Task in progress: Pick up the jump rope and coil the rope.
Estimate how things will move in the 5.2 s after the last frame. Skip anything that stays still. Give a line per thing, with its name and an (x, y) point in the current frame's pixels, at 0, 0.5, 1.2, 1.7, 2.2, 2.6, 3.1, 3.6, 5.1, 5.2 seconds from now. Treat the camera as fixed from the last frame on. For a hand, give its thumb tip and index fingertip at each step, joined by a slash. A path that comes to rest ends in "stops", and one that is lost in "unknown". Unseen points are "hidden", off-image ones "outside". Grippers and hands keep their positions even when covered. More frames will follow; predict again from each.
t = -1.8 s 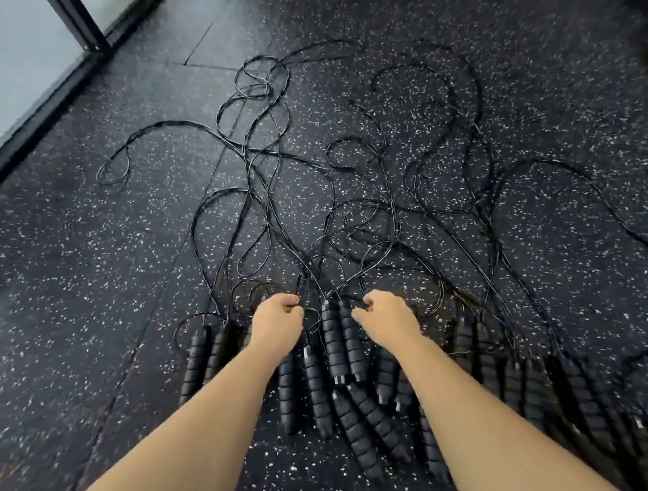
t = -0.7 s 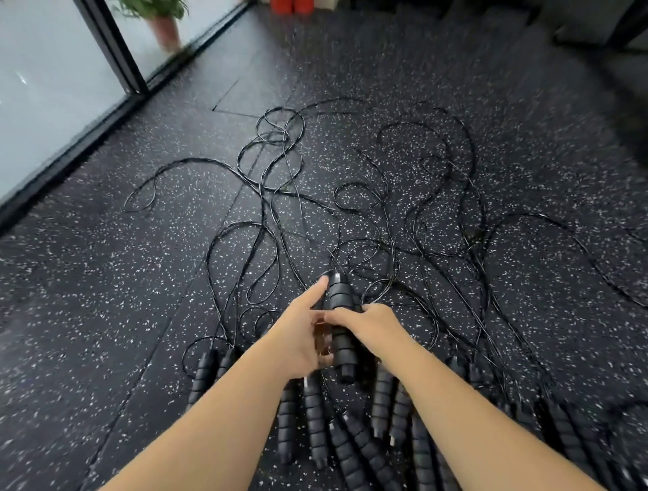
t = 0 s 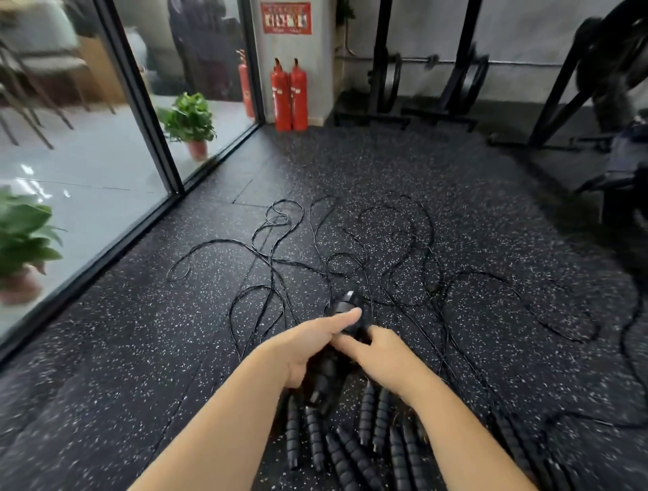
black jump rope with foam handles: (334, 352) (301, 333) (305, 301) (282, 181) (197, 171) (147, 217) (191, 242) (237, 259) (345, 404) (337, 411)
left hand: (368, 317)/(365, 356) (335, 281)/(361, 325) (304, 247)/(333, 279) (253, 96)/(310, 141) (146, 83)/(203, 125) (114, 144)/(166, 171) (177, 158)/(220, 195) (272, 197)/(275, 244) (419, 376)/(426, 372) (413, 404)/(419, 382)
right hand: (327, 336)/(338, 346) (357, 295)/(351, 292) (350, 301)/(345, 311) (369, 307)/(362, 319) (420, 208)/(432, 227) (515, 140)/(511, 152) outside (523, 75)/(499, 74) (401, 220)/(439, 273) (401, 207)/(439, 269)

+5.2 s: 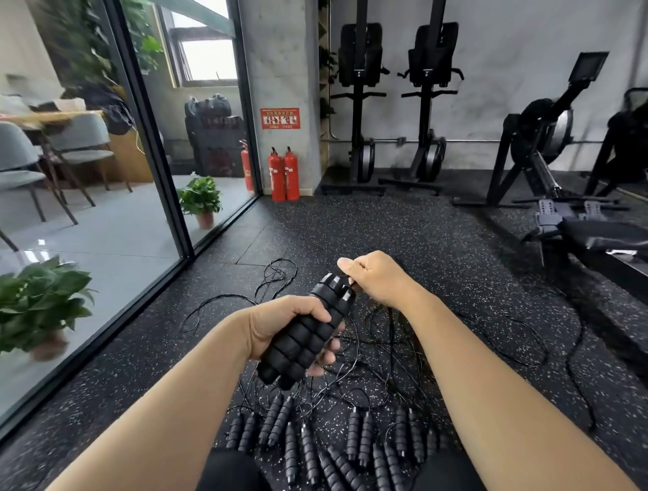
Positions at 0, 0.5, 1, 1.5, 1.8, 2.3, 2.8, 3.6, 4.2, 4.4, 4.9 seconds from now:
black jump rope with foam handles: (307, 332) (290, 317) (348, 329) (321, 328) (318, 326) (341, 355) (348, 332) (319, 314) (286, 305) (286, 306) (341, 351)
left hand: (332, 324)/(347, 334) (306, 294)/(325, 313) (371, 336)/(359, 311) (334, 342)/(316, 327) (315, 340)/(303, 323) (342, 355)/(350, 333) (351, 349)/(345, 323) (336, 332)/(318, 317) (301, 315)/(289, 306) (297, 320)/(283, 311) (334, 358)/(335, 338)
right hand: (337, 258)/(358, 286) (369, 278)/(363, 299) (353, 316)/(356, 323) (362, 325)/(372, 346) (346, 318)/(367, 333) (337, 322)/(357, 333) (342, 305)/(347, 317) (325, 304)/(323, 317) (342, 318)/(349, 340) (332, 310)/(351, 329) (324, 304)/(351, 322)

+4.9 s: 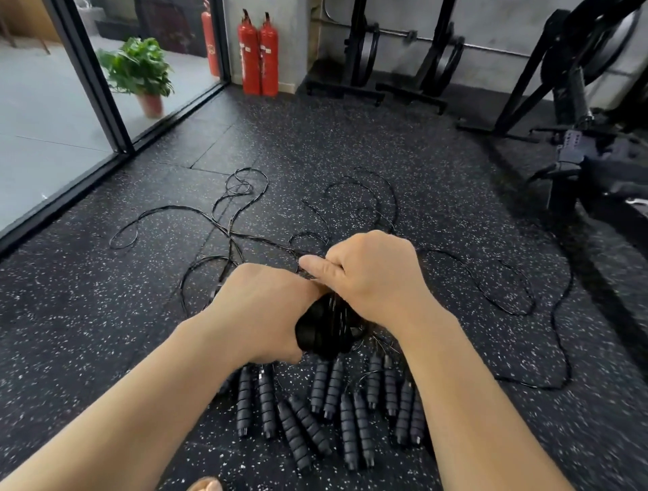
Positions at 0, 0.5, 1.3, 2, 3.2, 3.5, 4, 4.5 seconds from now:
black jump rope with foam handles: (321, 326) (340, 323) (253, 244) (288, 269) (359, 301) (350, 280) (294, 240) (238, 235)
left hand: (308, 331)/(312, 301) (323, 352)/(322, 308) (276, 265)/(257, 255) (289, 295)/(269, 270) (351, 340)/(345, 305) (361, 316)/(335, 278) (318, 258)/(290, 258) (260, 251)/(234, 257)
right hand: (299, 245)/(344, 277) (330, 239)/(364, 276) (334, 277)/(336, 311) (302, 256)/(331, 285) (329, 253)/(335, 274) (367, 254)/(358, 267) (341, 255)/(345, 303) (321, 260)/(348, 295)

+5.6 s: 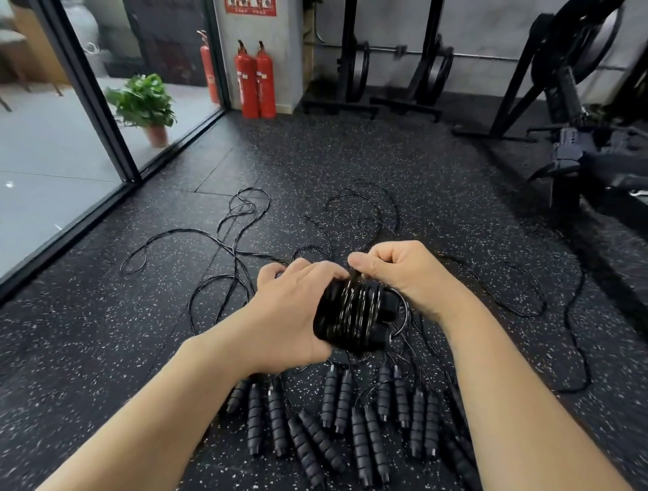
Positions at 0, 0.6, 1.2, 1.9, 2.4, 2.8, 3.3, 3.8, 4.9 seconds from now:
black jump rope with foam handles: (346, 315) (337, 291) (276, 244) (292, 280) (354, 329) (355, 335) (312, 256) (286, 248) (307, 294)
left hand: (338, 336)/(351, 271) (329, 329)/(339, 262) (285, 266)/(269, 242) (297, 293)/(287, 262) (328, 344)/(346, 299) (326, 352)/(366, 289) (315, 294)/(314, 237) (296, 272)/(273, 276) (292, 295)/(303, 264)
right hand: (347, 257)/(368, 280) (349, 275)/(328, 284) (314, 278)/(318, 299) (290, 234)/(335, 274) (320, 251)/(372, 288) (330, 268)/(382, 287) (329, 260)/(334, 284) (309, 275)/(310, 293) (309, 258)/(324, 282)

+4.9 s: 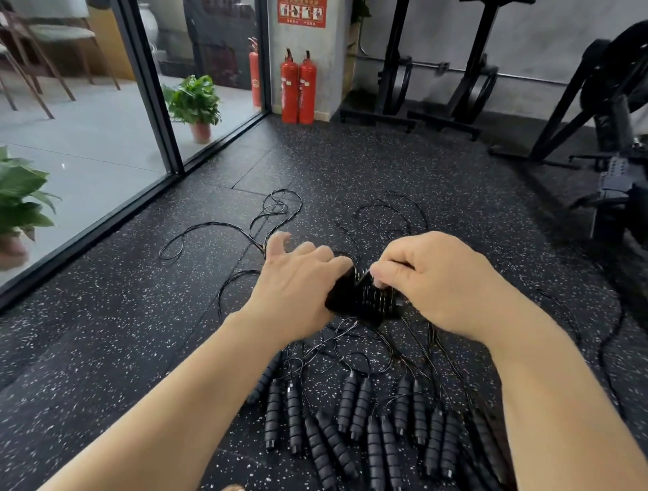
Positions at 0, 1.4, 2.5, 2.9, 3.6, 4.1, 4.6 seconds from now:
black jump rope with foam handles: (357, 295) (341, 242) (310, 250) (317, 255) (337, 264) (342, 266) (357, 266)
left hand: (339, 294)/(351, 266) (350, 274)/(344, 266) (329, 260)/(342, 250) (338, 270)/(347, 269) (333, 236)/(355, 283) (354, 262)/(364, 280) (371, 269)/(380, 283)
right hand: (369, 260)/(380, 284) (359, 257)/(360, 292) (358, 230)/(364, 216) (345, 248)/(349, 253) (365, 266)/(374, 285) (351, 270)/(362, 280) (368, 274)/(398, 292)

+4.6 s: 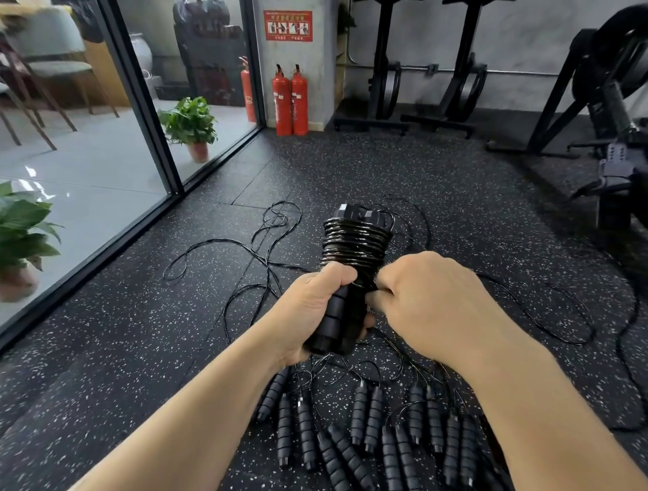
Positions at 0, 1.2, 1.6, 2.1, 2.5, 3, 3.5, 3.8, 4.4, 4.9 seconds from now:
black jump rope with foam handles: (349, 277) (344, 282) (339, 286) (331, 290) (323, 284) (320, 286) (323, 287) (323, 287) (324, 290) (318, 293)
left hand: (363, 279)/(375, 291) (340, 266)/(371, 296) (339, 277)/(366, 297) (334, 281)/(357, 294) (327, 274)/(334, 298) (324, 274)/(340, 292) (325, 277)/(349, 300) (327, 277)/(350, 294) (330, 280)/(341, 305) (321, 281)/(333, 304)
right hand: (361, 284)/(392, 301) (341, 288)/(369, 319) (339, 297)/(368, 317) (335, 292)/(350, 290) (333, 278)/(349, 293) (321, 295)/(349, 303) (330, 289)/(343, 304) (334, 293)/(352, 299) (340, 277)/(338, 280) (321, 282)/(325, 278)

